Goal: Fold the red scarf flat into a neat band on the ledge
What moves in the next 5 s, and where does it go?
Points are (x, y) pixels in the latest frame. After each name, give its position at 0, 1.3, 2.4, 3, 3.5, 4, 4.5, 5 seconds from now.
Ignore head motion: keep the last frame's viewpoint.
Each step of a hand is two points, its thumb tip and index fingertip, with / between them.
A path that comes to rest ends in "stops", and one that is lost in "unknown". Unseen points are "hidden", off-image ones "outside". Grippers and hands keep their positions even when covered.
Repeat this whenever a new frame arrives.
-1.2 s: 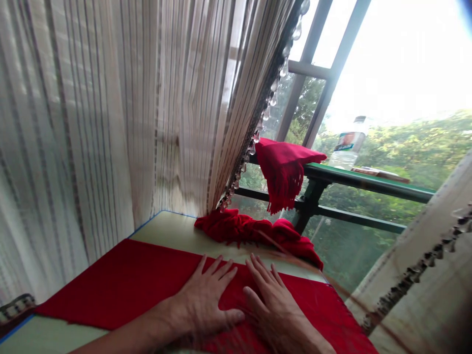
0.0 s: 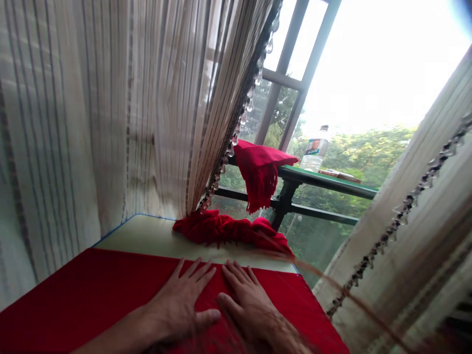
folded red fringed scarf: (177, 300) (177, 300) (177, 300) (207, 291) (202, 300) stops
left hand: (222, 318)/(217, 272) (215, 309)/(216, 269) (302, 341)/(314, 327) (295, 340)/(296, 344) (298, 326)/(295, 337) (302, 333)/(304, 331) (296, 325)/(297, 334) (299, 331)/(298, 337)
right hand: (218, 299)/(221, 268) (267, 281)/(266, 265) (290, 267)/(280, 259) (325, 294)/(316, 290) (353, 347)/(337, 340) (355, 344)/(344, 340) (355, 333)/(348, 335) outside/(311, 346)

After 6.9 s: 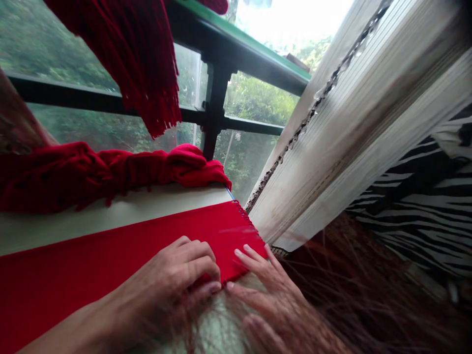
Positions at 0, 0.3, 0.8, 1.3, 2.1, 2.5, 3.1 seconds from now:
folded red fringed scarf: (125, 264) (126, 262) (129, 261) (130, 261) (128, 262) (129, 261) (110, 272)
left hand: (217, 281)/(214, 285) (217, 286)/(214, 290) (217, 287)/(214, 293) (217, 286)/(215, 292) (211, 276)/(232, 260) (214, 301)/(237, 277) (219, 297)/(229, 272)
right hand: (248, 323)/(231, 290) (260, 307)/(243, 276) (265, 298)/(249, 267) (266, 294)/(250, 264) (277, 302)/(263, 267) (282, 307)/(269, 270) (279, 288)/(265, 261)

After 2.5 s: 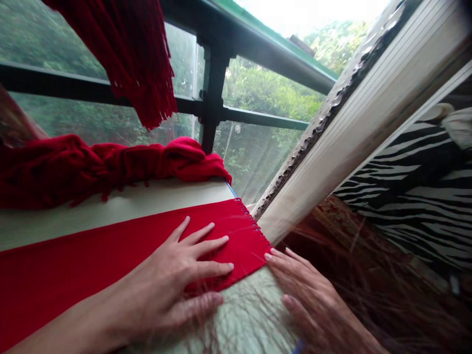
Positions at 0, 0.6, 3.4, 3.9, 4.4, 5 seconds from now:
folded red fringed scarf: (125, 258) (119, 255) (126, 252) (132, 249) (131, 248) (124, 250)
left hand: (214, 296)/(236, 272) (219, 293)/(229, 267) (256, 254)/(255, 256) (254, 260)/(254, 259) (257, 254)/(254, 259) (253, 264)/(250, 225)
right hand: (283, 302)/(270, 265) (280, 283)/(266, 255) unknown

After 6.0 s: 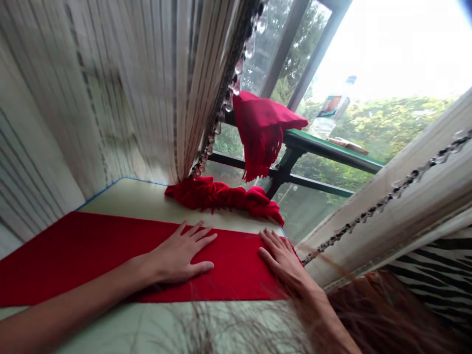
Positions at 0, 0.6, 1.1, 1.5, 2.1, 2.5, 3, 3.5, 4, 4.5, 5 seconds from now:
left hand: (212, 265)/(217, 237) (204, 283)/(214, 242) (206, 276)/(213, 239) (205, 288)/(216, 246) (207, 293)/(217, 246) (210, 288)/(221, 245) (203, 274)/(210, 236) (203, 276)/(211, 237) (202, 279)/(211, 238) (249, 287)/(250, 253) (252, 308)/(251, 255)
right hand: (257, 248)/(257, 231) (215, 244)/(214, 223) (231, 242)/(232, 226) (260, 259)/(263, 243) (241, 262)/(248, 240) (236, 258)/(240, 235) (257, 247)/(259, 232) (260, 248)/(260, 231) (254, 256)/(255, 236) (250, 273)/(248, 243) (252, 293)/(251, 245)

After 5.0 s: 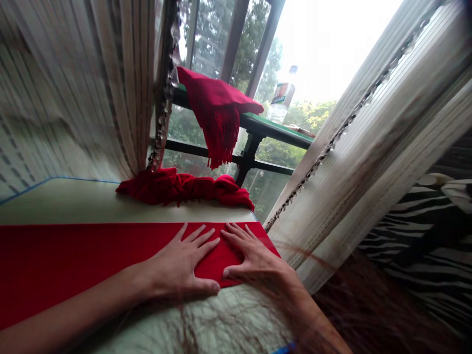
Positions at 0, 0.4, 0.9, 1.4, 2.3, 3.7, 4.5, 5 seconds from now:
left hand: (221, 291)/(221, 241) (220, 297)/(219, 240) (169, 287)/(179, 232) (175, 290)/(186, 237) (172, 284)/(187, 245) (172, 270)/(189, 244) (165, 298)/(183, 249) (167, 271)/(174, 232)
right hand: (222, 278)/(221, 232) (216, 288)/(212, 233) (214, 291)/(211, 237) (197, 290)/(188, 239) (205, 277)/(192, 245) unknown

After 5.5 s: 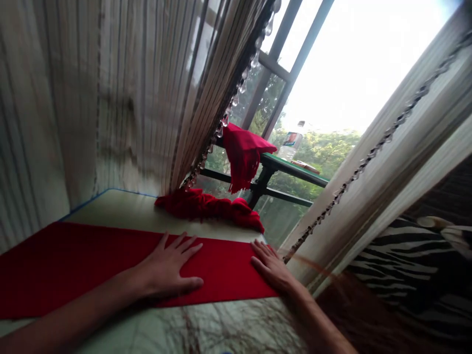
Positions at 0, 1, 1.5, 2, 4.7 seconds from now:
left hand: (204, 283)/(203, 246) (199, 263)/(194, 238) (201, 263)/(194, 238) (204, 267)/(200, 242) (200, 270)/(197, 242)
right hand: (251, 259)/(250, 244) (204, 262)/(202, 238) (201, 264)/(201, 241) (198, 270)/(199, 246) (205, 284)/(196, 268)

